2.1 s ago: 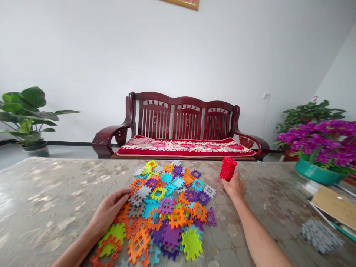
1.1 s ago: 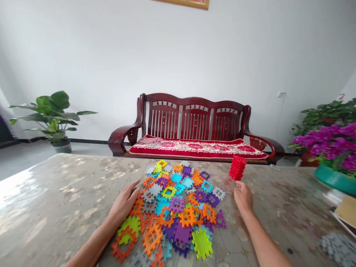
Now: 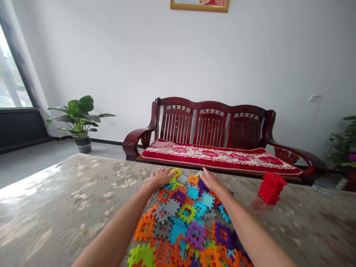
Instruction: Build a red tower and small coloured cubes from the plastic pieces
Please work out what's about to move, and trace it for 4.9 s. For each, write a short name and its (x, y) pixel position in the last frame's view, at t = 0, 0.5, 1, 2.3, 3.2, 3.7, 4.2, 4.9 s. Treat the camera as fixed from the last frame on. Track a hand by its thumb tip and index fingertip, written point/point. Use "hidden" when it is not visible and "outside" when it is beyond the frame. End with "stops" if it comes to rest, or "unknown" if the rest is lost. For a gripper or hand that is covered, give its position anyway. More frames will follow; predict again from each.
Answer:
pile of multicoloured plastic pieces: (186, 221) (187, 226) (192, 246) (189, 246) (188, 253) (184, 255) (182, 241) (179, 228)
left hand: (175, 173)/(173, 169) (176, 181)/(179, 170) (175, 201)/(178, 193) outside/(214, 256) (199, 232)/(210, 212) (158, 227)/(174, 200) outside/(199, 261) (151, 197)/(151, 183)
right hand: (201, 176)/(203, 169) (194, 185)/(189, 176) (223, 190)/(219, 183) (236, 219)/(232, 211) (220, 194)/(210, 201) (213, 220)/(205, 206) outside (239, 231)/(238, 214)

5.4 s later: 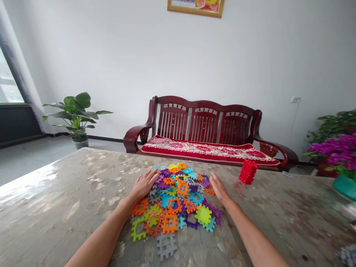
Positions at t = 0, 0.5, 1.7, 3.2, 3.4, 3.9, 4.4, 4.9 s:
left hand: (155, 177)/(160, 171) (155, 171)/(158, 168) (154, 185)/(159, 180) (140, 179)/(144, 182) (143, 180)/(146, 186) (147, 180)/(147, 190) stops
right hand: (210, 177)/(209, 174) (207, 173)/(202, 175) (208, 180)/(205, 179) (214, 197)/(212, 197) (214, 199)/(211, 198) (221, 199)/(215, 192) (219, 200)/(213, 191) (216, 200)/(211, 199)

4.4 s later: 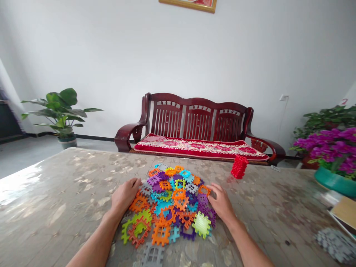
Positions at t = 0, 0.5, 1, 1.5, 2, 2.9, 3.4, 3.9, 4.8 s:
orange open square piece: (205, 191) (203, 190) (219, 187) (219, 189) (222, 190) (222, 191) (222, 191) hidden hidden
orange solid square piece: (197, 180) (197, 180) (197, 180) (197, 180) (197, 180) (196, 181) (217, 179) (218, 187) (223, 188)
right hand: (211, 196)/(206, 187) (209, 195)/(204, 194) (226, 186)/(221, 188) (219, 192)/(222, 183) (220, 189)/(221, 183) (200, 185)/(195, 182) (223, 179)/(219, 179) (224, 188)/(226, 180) (222, 190)/(228, 181)

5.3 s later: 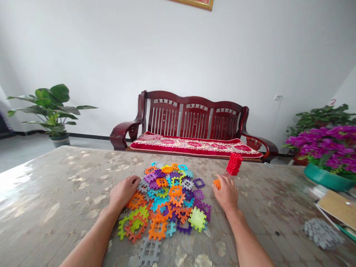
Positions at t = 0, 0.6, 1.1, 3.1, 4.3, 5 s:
orange window square piece: (176, 191) (177, 192) (200, 180) (220, 183) stops
orange four-hole square piece: (177, 199) (177, 199) (177, 199) (177, 199) (181, 201) (202, 184)
right hand: (216, 184)/(216, 175) (181, 201)/(176, 188) (203, 180)/(200, 177) (219, 186)/(224, 176) (189, 206)/(178, 193) (208, 180)/(207, 178)

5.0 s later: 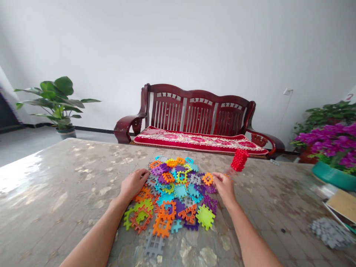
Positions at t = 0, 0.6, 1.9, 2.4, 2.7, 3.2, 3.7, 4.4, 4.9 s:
orange four-hole square piece: (207, 179) (208, 180) (227, 179) stops
orange arch-window square piece: (169, 209) (169, 209) (169, 209) (169, 209) (169, 209) (169, 208) (182, 177) (209, 182) (210, 182)
right hand: (213, 176)/(211, 173) (208, 183)/(210, 172) (225, 181)/(234, 172) (224, 181)/(233, 172) (212, 177)/(213, 174) (172, 223)/(169, 198) (189, 183)/(185, 186) (214, 176)/(213, 175) (210, 185)/(210, 175)

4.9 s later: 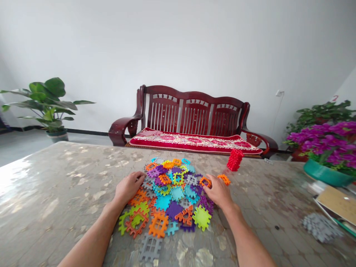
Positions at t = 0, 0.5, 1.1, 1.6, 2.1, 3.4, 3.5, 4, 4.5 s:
orange arch-window square piece: (206, 182) (224, 176) (223, 178) (222, 179) (222, 179) hidden hidden hidden hidden
orange four-hole square piece: (159, 225) (159, 225) (159, 225) (159, 225) (157, 223) (223, 177) (223, 177) (224, 181) (224, 181)
right hand: (206, 186)/(206, 175) (224, 178)/(228, 172) (221, 182)/(230, 173) (184, 201)/(177, 193) (166, 232)/(151, 215) (220, 180)/(230, 172) (220, 181)/(230, 172) (205, 179)/(206, 173) (149, 260)/(152, 215)

